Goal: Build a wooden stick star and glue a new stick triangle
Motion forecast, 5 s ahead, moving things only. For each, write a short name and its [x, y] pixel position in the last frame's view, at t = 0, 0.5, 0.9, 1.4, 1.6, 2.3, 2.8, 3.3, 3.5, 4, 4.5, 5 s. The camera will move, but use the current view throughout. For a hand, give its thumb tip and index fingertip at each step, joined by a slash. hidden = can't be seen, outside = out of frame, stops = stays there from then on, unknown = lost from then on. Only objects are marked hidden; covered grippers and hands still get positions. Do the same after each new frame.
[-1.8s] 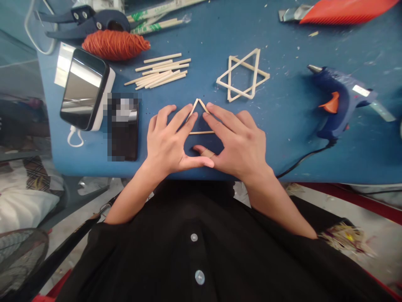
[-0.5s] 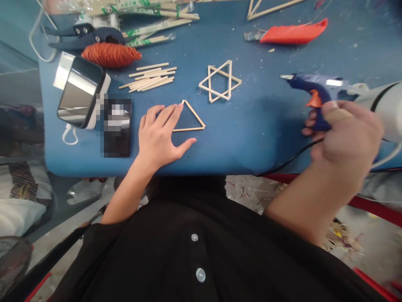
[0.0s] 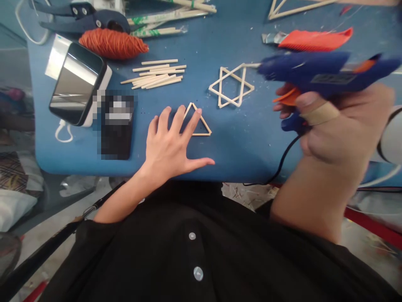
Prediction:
blue hot glue gun: [317, 75] [252, 92] [251, 93] [244, 95] [241, 96] [241, 96] [244, 97] [237, 100] [242, 98] [239, 101] [242, 98] [244, 99]
left hand: [212, 161]/[198, 111] [219, 172]/[205, 117] [220, 173]/[206, 119] stops
right hand: [289, 97]/[287, 94] [238, 105]/[239, 117] [238, 105]/[234, 111] unknown

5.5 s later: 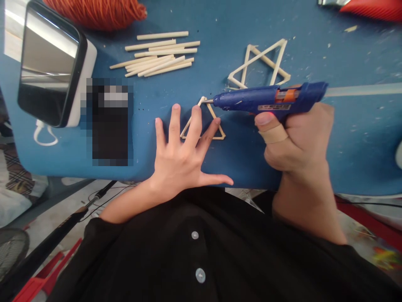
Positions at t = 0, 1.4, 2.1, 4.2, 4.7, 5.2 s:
blue hot glue gun: [271, 100] [273, 97] [276, 97] hidden hidden [352, 93]

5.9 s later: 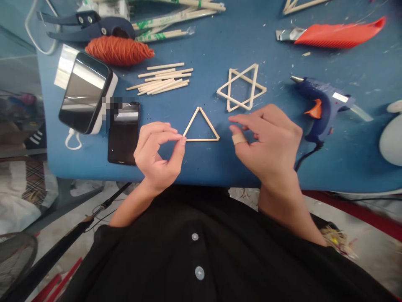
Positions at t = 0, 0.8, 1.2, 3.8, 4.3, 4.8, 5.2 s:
wooden stick triangle: [200, 129] [199, 132] [200, 130] [200, 139] [200, 139] [200, 139] [200, 130]
left hand: [181, 136]/[183, 140] [191, 136]/[194, 137] [177, 140]/[176, 142] unknown
right hand: [236, 126]/[226, 122] [228, 124]/[220, 126] [211, 128]/[204, 132] unknown

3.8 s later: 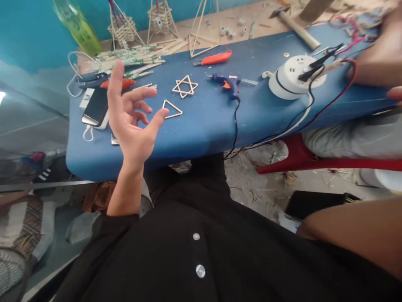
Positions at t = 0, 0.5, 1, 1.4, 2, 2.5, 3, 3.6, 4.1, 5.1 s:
wooden stick triangle: [170, 111] [170, 111] [170, 111] [169, 110] [170, 108] [170, 106] [160, 98] [166, 113] [167, 115] [164, 113]
left hand: [173, 110]/[127, 64] [155, 131]/[144, 118] [163, 126]/[159, 117] [168, 123]/[164, 112] [170, 120]/[169, 112] [171, 120]/[165, 104] [159, 118]/[156, 103] [160, 126]/[159, 118] [158, 126]/[158, 120] [157, 127]/[156, 120]

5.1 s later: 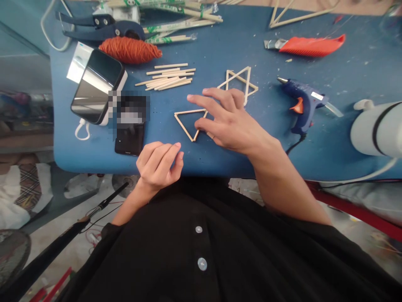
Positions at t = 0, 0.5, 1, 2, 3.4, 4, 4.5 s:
wooden stick triangle: [192, 122] [186, 136] stops
left hand: [180, 152]/[183, 146] [191, 158]/[180, 143] [183, 147]/[182, 138] [191, 145]/[190, 121] stops
right hand: [207, 125]/[197, 128] [196, 144]/[191, 133] [195, 144]/[189, 129] [203, 143]/[199, 129] [204, 141]/[202, 131] [208, 139]/[206, 133] [211, 133]/[206, 135]

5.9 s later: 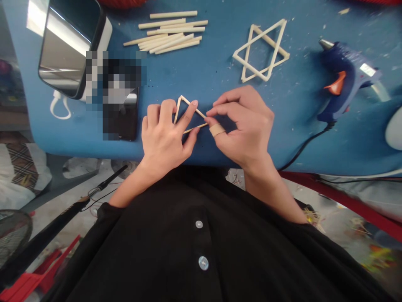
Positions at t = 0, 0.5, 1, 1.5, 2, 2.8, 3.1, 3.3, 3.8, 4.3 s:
right hand: [211, 117]/[205, 118] [220, 124]/[215, 124] [213, 121]/[207, 120] [212, 142]/[204, 132] [216, 129]/[215, 124] [219, 129]/[210, 121] [216, 133]/[210, 120] [221, 126]/[216, 124] [228, 122]/[219, 128] [220, 129]/[219, 127]

